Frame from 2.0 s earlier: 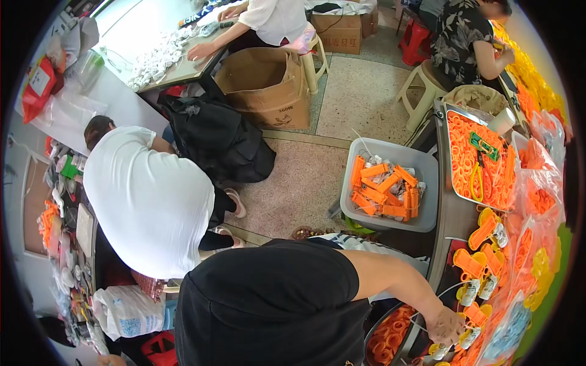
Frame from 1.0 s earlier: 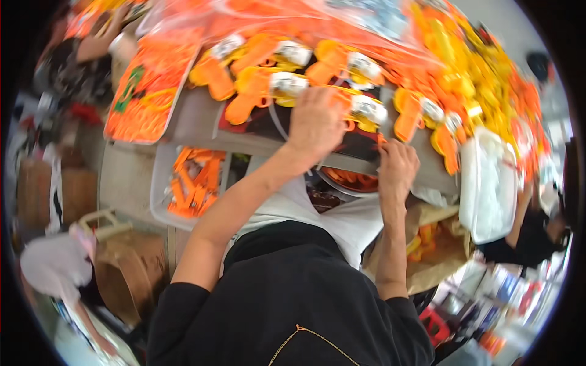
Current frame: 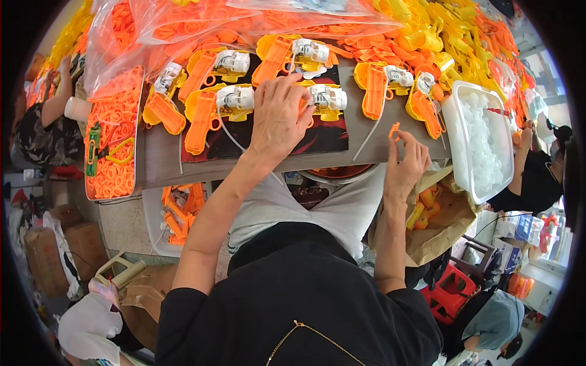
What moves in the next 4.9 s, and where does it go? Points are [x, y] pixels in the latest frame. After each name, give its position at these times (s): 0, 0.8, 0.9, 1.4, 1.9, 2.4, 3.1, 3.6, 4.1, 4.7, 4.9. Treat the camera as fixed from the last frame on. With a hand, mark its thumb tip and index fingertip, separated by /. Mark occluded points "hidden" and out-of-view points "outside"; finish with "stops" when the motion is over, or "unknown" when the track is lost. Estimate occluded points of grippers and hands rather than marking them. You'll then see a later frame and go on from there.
yellow and orange toy gun assembly: [311, 100] [309, 95] [307, 96] [313, 97] [307, 102] [338, 67] [348, 61] stops
small orange ring trigger: [395, 132] [407, 128] stops
yellow and orange toy gun assembly: [378, 83] [378, 83] [378, 83] [378, 83] [383, 82] [395, 92] [391, 69] stops
yellow and orange toy gun assembly: [423, 103] [423, 103] [423, 103] [423, 103] [423, 103] [423, 103] [420, 85] [419, 90] stops
yellow toy gun half shell with loop: hidden hidden hidden hidden hidden hidden [403, 1] outside outside outside outside
left hand: [313, 109]/[304, 100] [320, 105]/[315, 100] [319, 114]/[317, 107] [309, 111]/[319, 94] [307, 131]/[318, 99] [352, 93]/[353, 67] [359, 114]/[369, 82] [357, 112]/[366, 81] unknown
right hand: [391, 141]/[397, 133] [330, 110]/[326, 93] [329, 110]/[326, 94] [325, 111]/[327, 94] [371, 112]/[379, 95] [391, 119]/[397, 112] [409, 96]/[429, 85] [381, 10]/outside outside [390, 15]/outside [420, 5]/[419, 3]

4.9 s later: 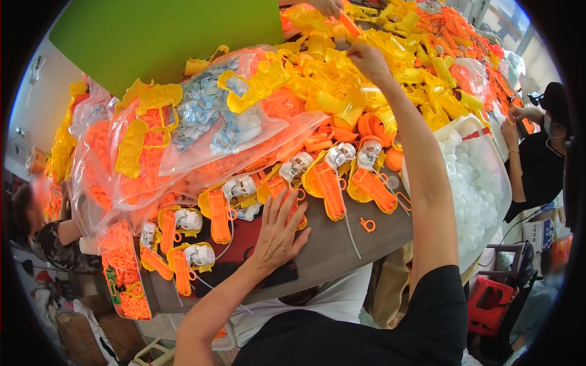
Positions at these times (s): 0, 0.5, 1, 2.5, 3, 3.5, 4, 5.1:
yellow toy gun half shell: hidden hidden hidden [350, 105] [373, 88] [316, 267] [244, 265] [254, 227]
yellow plastic toy gun casing: hidden [349, 70] [355, 54] hidden hidden hidden hidden hidden
right hand: [349, 56]/[348, 53] [331, 85]/[325, 72] [361, 54]/[371, 55] [361, 130]/[351, 119] [400, 80]/[395, 80] [351, 290]/[353, 282] [289, 242]/[281, 227] [278, 235]/[270, 215]

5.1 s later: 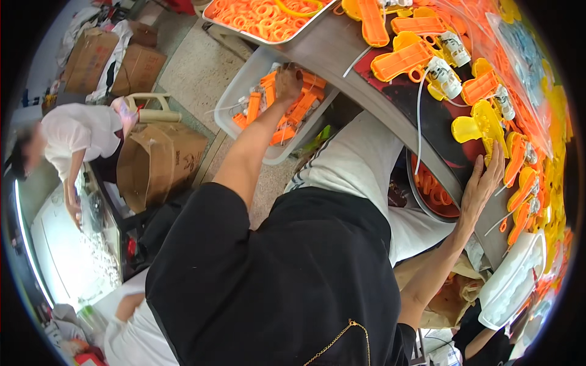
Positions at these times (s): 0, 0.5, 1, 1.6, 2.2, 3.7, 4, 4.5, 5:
yellow toy gun half shell: [482, 128] [484, 132] [482, 131] [482, 131] [482, 131] [473, 133] [482, 134] [484, 143] [494, 153]
white motor unit wired to orange battery box: hidden hidden [279, 98] [428, 176] [478, 230] [483, 190] [487, 191] [482, 186] [476, 154]
left hand: [297, 72]/[296, 64] [307, 74]/[304, 64] [272, 93]/[260, 75] [399, 189]/[408, 179] [515, 202]/[522, 183] [477, 137]/[488, 125] [483, 145]/[489, 138] [480, 144]/[477, 140] [483, 163]/[482, 133]
right hand: [483, 155]/[498, 141] [481, 157]/[495, 145] [441, 157]/[446, 144] [434, 161]/[433, 155] [505, 223]/[501, 216] [477, 156]/[479, 162] [490, 155]/[494, 157] [494, 219]/[508, 217] [456, 191]/[476, 186]

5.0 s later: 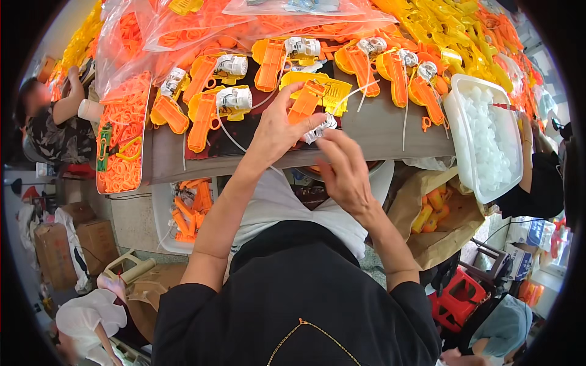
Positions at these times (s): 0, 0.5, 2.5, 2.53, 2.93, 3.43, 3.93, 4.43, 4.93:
yellow toy gun half shell: [325, 92] [322, 90] [316, 91] [316, 91] [316, 92] [315, 95] [317, 101] [313, 100] [319, 107]
white motor unit wired to orange battery box: [311, 113] [306, 111] [319, 97] [319, 97] [317, 98] [317, 101] [325, 105] [337, 99] [315, 90]
left hand: [318, 114]/[304, 92] [301, 108]/[298, 81] [307, 106]/[299, 85] [308, 106]/[300, 85] [302, 103]/[298, 87] [300, 113]/[298, 105] [315, 109]/[309, 105] [336, 107]/[341, 79] [316, 101]/[316, 72]
right hand: [320, 158]/[322, 140] [321, 129]/[338, 125] [320, 83]/[317, 76] [321, 83]/[317, 77] [327, 85]/[323, 78] [346, 101]/[350, 77] [342, 117]/[340, 95] [354, 66]/[351, 103] [350, 95]/[350, 90]

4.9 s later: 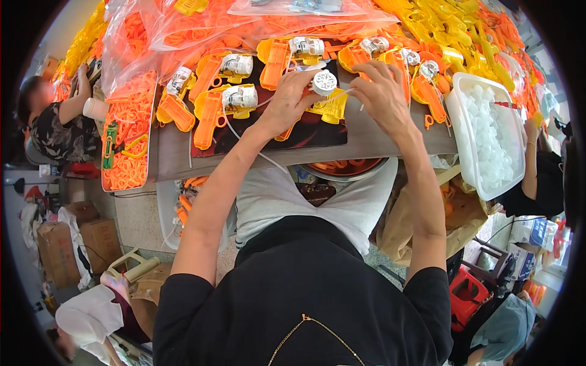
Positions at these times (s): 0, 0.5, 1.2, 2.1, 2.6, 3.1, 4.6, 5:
small orange ring trigger: [428, 121] [428, 121] [428, 121] [428, 121] [428, 121] [428, 121] [333, 138] [312, 118]
yellow toy gun half shell: [322, 105] [322, 99] [323, 103] [318, 95] [319, 96] [316, 99] [314, 98] [311, 95]
left hand: [320, 99]/[319, 70] [319, 94]/[316, 69] [322, 96]/[320, 70] [312, 91]/[322, 67] [318, 93]/[327, 76] [319, 94]/[323, 80] [309, 104]/[306, 86] [307, 101]/[301, 89]
right hand: [352, 92]/[353, 87] [336, 117]/[336, 114] [329, 106]/[334, 105] [323, 113]/[344, 62] [322, 110]/[346, 61] [320, 110]/[344, 66] [330, 147]/[334, 132] [316, 126]/[320, 115]

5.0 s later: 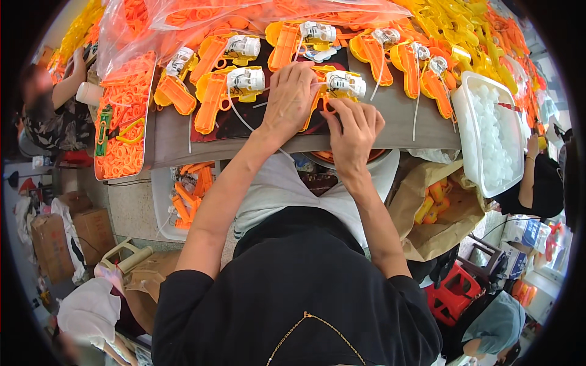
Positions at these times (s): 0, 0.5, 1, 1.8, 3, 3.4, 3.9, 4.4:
small orange ring trigger: [327, 105] [322, 101] hidden hidden hidden [386, 113] stops
yellow toy gun half shell: [326, 82] [328, 83] [333, 88] [320, 82] [385, 101] [382, 96] stops
white motor unit wired to orange battery box: [332, 85] [334, 86] [334, 89] [329, 84] [387, 101] [385, 95] stops
yellow plastic toy gun casing: hidden hidden hidden hidden hidden hidden [464, 35] [438, 8]
left hand: [320, 88]/[315, 75] [322, 87]/[316, 78] [329, 90]/[318, 78] [328, 106]/[331, 96] [379, 120]/[383, 91] [357, 125]/[375, 94] [360, 127]/[371, 85] [358, 127]/[371, 86]
right hand: [328, 114]/[334, 103] [323, 111]/[327, 101] [327, 123]/[328, 105] [342, 96]/[344, 80] [384, 97]/[403, 81] [442, 51]/[442, 51] [454, 35]/[463, 47] [451, 8]/[446, 17]

